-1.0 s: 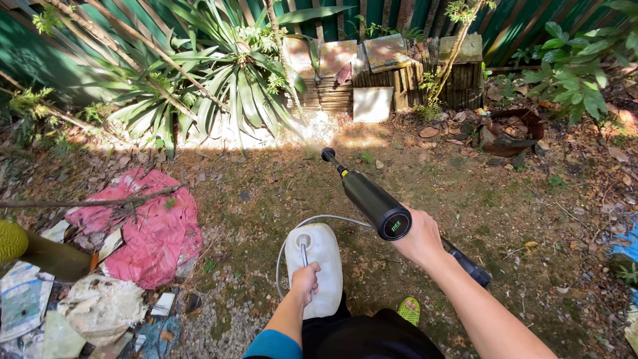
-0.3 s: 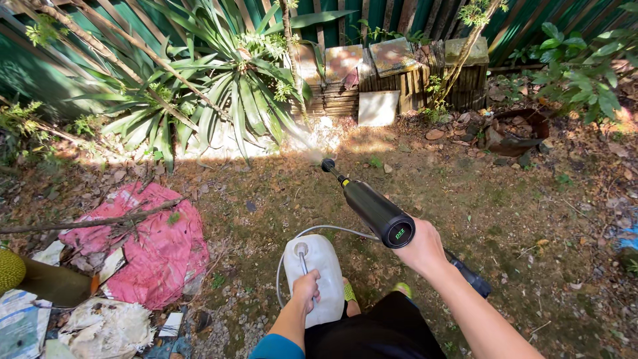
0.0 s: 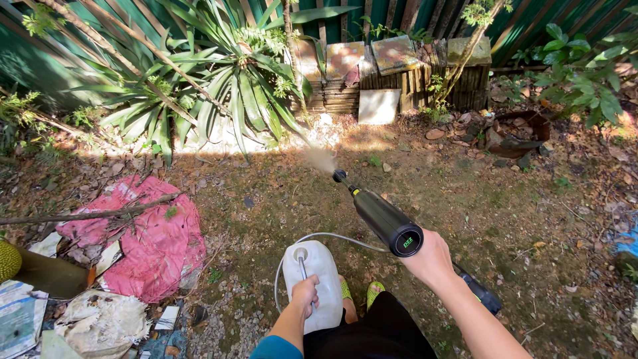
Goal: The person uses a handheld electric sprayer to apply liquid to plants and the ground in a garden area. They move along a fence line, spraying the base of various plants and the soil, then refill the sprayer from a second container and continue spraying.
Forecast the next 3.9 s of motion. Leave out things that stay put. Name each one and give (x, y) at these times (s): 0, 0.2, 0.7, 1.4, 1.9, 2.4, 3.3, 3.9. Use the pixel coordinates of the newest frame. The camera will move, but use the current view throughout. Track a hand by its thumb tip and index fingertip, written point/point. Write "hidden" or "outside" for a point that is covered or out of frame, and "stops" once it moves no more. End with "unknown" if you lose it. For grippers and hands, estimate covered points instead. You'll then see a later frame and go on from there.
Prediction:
black electric sprayer gun: (386, 220) (398, 230) (413, 225) (326, 197) (223, 179) (204, 180) (271, 194) (311, 246)
white plastic jerrycan: (313, 284) (318, 289) (330, 293) (284, 279) (224, 270) (212, 282) (224, 262) (240, 290)
left hand: (322, 274)/(319, 279) (325, 278)/(322, 284) (337, 284)/(333, 289) (289, 271)/(286, 276) (227, 259)/(227, 264) (215, 270)/(217, 276) (230, 252)/(229, 256) (251, 281)/(248, 286)
right hand: (398, 245)/(406, 240) (410, 255)/(419, 251) (421, 250)/(432, 246) (340, 218)/(345, 209) (238, 197)/(237, 179) (219, 196)/(218, 180) (284, 214)/(292, 207) (320, 277)/(330, 275)

